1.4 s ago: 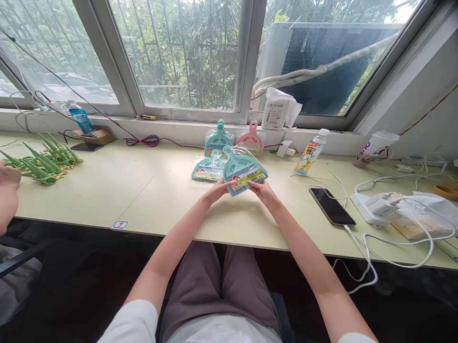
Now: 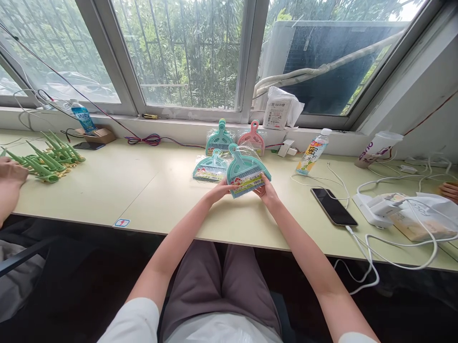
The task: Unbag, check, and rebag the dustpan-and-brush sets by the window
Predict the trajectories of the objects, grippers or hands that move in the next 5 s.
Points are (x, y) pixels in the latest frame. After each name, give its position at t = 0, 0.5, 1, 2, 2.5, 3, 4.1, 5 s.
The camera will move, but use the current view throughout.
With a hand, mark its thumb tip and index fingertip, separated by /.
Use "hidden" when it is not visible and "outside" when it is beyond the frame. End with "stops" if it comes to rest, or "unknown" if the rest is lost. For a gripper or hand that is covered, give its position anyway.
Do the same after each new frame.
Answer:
teal dustpan-and-brush set: (246, 172) (249, 166) (242, 172) (214, 204) (221, 197) (251, 160) (245, 167) (266, 159)
clear plastic bag: (245, 168) (247, 163) (237, 168) (212, 207) (221, 202) (251, 160) (245, 163) (266, 159)
left hand: (239, 187)/(240, 177) (244, 192)/(250, 186) (204, 164)/(227, 160) (222, 170)/(236, 170) unknown
right hand: (260, 174)/(257, 176) (254, 177)/(256, 173) (250, 180)/(250, 176) (233, 203)/(227, 196) (235, 200)/(231, 192) (258, 174)/(257, 169) (252, 177)/(251, 173) (269, 172)/(270, 168)

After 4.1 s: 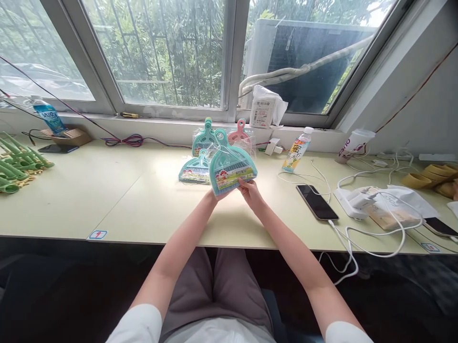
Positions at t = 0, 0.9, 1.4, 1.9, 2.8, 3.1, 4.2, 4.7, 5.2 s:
teal dustpan-and-brush set: (231, 168) (253, 159) (242, 164) (222, 165) (233, 173) (236, 172) (238, 167) (245, 156) (236, 144)
clear plastic bag: (231, 164) (253, 159) (242, 164) (222, 165) (233, 173) (236, 172) (238, 167) (245, 156) (236, 144)
left hand: (229, 168)/(238, 164) (239, 172)/(246, 170) (232, 175)/(230, 166) (212, 171)/(210, 167) (223, 181)/(224, 176) (228, 182)/(228, 173) (222, 177)/(222, 171) (184, 167)/(180, 161) (183, 172)/(182, 170)
right hand: (239, 178)/(238, 174) (255, 171)/(257, 167) (248, 175)/(248, 171) (254, 176)/(249, 168) (251, 175)/(248, 175) (251, 176)/(252, 170) (244, 181)/(247, 176) (253, 168)/(254, 167) (244, 155)/(250, 153)

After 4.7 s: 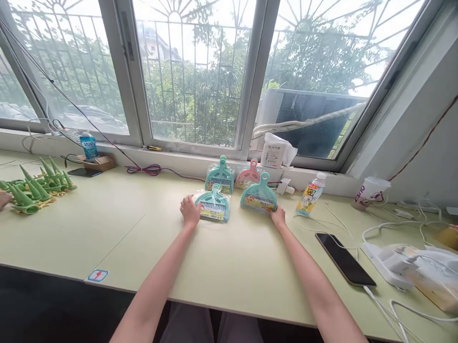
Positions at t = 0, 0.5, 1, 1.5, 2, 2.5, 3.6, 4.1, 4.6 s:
teal dustpan-and-brush set: (259, 195) (249, 181) stops
clear plastic bag: (259, 195) (249, 181) stops
teal dustpan: (213, 204) (213, 204) (213, 204) (213, 204) (223, 210) (232, 208) (241, 206) (240, 212) (241, 211)
small teal brush: (213, 202) (213, 202) (213, 202) (213, 202) (222, 208) (230, 206) (240, 203) (239, 211) (240, 210)
colorful paper label: (212, 212) (212, 212) (212, 212) (212, 212) (223, 219) (233, 219) (245, 216) stops
clear plastic bag: (213, 205) (213, 205) (213, 205) (213, 205) (222, 212) (228, 213) (234, 207) (222, 195) (193, 190)
left hand: (199, 201)/(195, 195) (196, 206)/(195, 203) (197, 206)/(196, 203) (196, 206)/(195, 205) (207, 211)/(202, 215) (220, 206)/(219, 205) (220, 201)/(222, 204) (201, 194)/(201, 192) (185, 199)/(185, 200)
right hand: (267, 208)/(268, 206) (256, 192)/(262, 191) (256, 191)/(265, 190) (255, 195)/(271, 190) (234, 216)/(236, 211) (247, 212)/(251, 201) (248, 209)/(255, 205) (246, 212)/(250, 205) (248, 213)/(252, 206)

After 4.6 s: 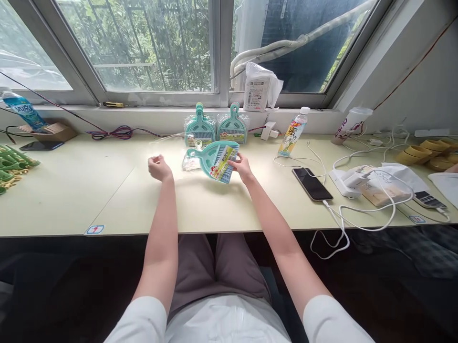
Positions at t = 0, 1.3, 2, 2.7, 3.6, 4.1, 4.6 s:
teal dustpan: (218, 159) (227, 174) (215, 172) (212, 175) (223, 178) stops
small teal brush: (217, 158) (219, 177) (236, 176) (250, 176) (222, 178) stops
colorful paper label: (224, 162) (272, 161) stops
clear plastic bag: (166, 146) (159, 167) stops
left hand: (161, 157)/(161, 157) (215, 161)/(219, 165) (203, 160)/(206, 164) (197, 168)/(196, 171) (217, 167)/(219, 165) (219, 171)/(216, 176) (218, 170)/(218, 171)
right hand: (226, 160)/(230, 153) (222, 163)/(222, 168) unknown

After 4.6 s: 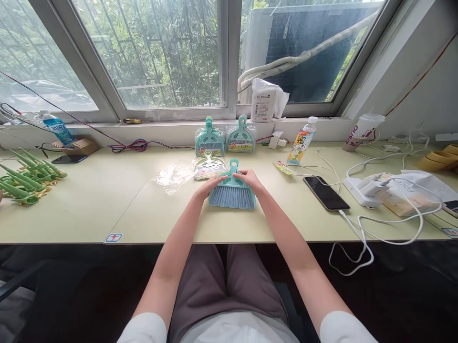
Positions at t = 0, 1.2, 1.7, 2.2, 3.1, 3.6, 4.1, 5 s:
teal dustpan: (233, 190) (220, 173) (219, 168) (225, 167) (230, 165) (224, 176) (220, 176) (227, 165)
small teal brush: (233, 190) (219, 171) (218, 166) (224, 165) (229, 163) (223, 174) (219, 174) (226, 163)
colorful paper label: (284, 169) (223, 180) (222, 175) (228, 174) (234, 171) (228, 180) (226, 179) (232, 172)
clear plastic bag: (175, 175) (175, 175) (175, 175) (175, 175) (182, 167) (192, 160) (193, 156) (195, 148)
left hand: (229, 179)/(229, 180) (212, 165)/(214, 168) (215, 173)/(212, 167) (204, 163)/(206, 164) (195, 174)/(198, 166) (202, 173)/(207, 161) unknown
right hand: (232, 172)/(233, 176) (232, 178)/(226, 179) (231, 172)/(237, 159) (230, 173)/(231, 172) (236, 171)/(238, 169) (231, 178)/(231, 174) (228, 179)/(229, 175) (235, 171)/(236, 168)

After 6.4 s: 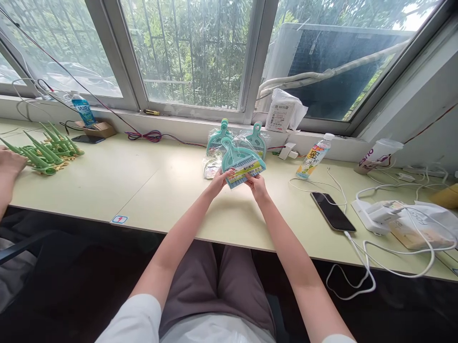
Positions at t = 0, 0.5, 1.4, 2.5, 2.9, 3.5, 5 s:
teal dustpan: (240, 164) (244, 168) (244, 164) (238, 172) (243, 168) (244, 163) (252, 146)
small teal brush: (240, 162) (244, 166) (243, 162) (237, 171) (244, 167) (244, 161) (252, 144)
colorful paper label: (243, 171) (245, 176) (245, 173) (239, 178) (245, 175) (243, 173) (250, 153)
clear plastic bag: (235, 154) (243, 161) (244, 162) (238, 173) (243, 169) (244, 164) (252, 146)
left hand: (233, 171)/(234, 166) (237, 178)/(235, 165) (234, 174)/(235, 164) (230, 181)/(231, 177) (235, 179)/(231, 165) (229, 173)/(224, 161) (202, 170)/(198, 163)
right hand: (245, 173)/(248, 171) (258, 171)/(257, 172) (247, 173)/(252, 170) (250, 175)/(253, 176) (253, 175)/(258, 170) (253, 176)/(260, 168) (258, 155)/(264, 152)

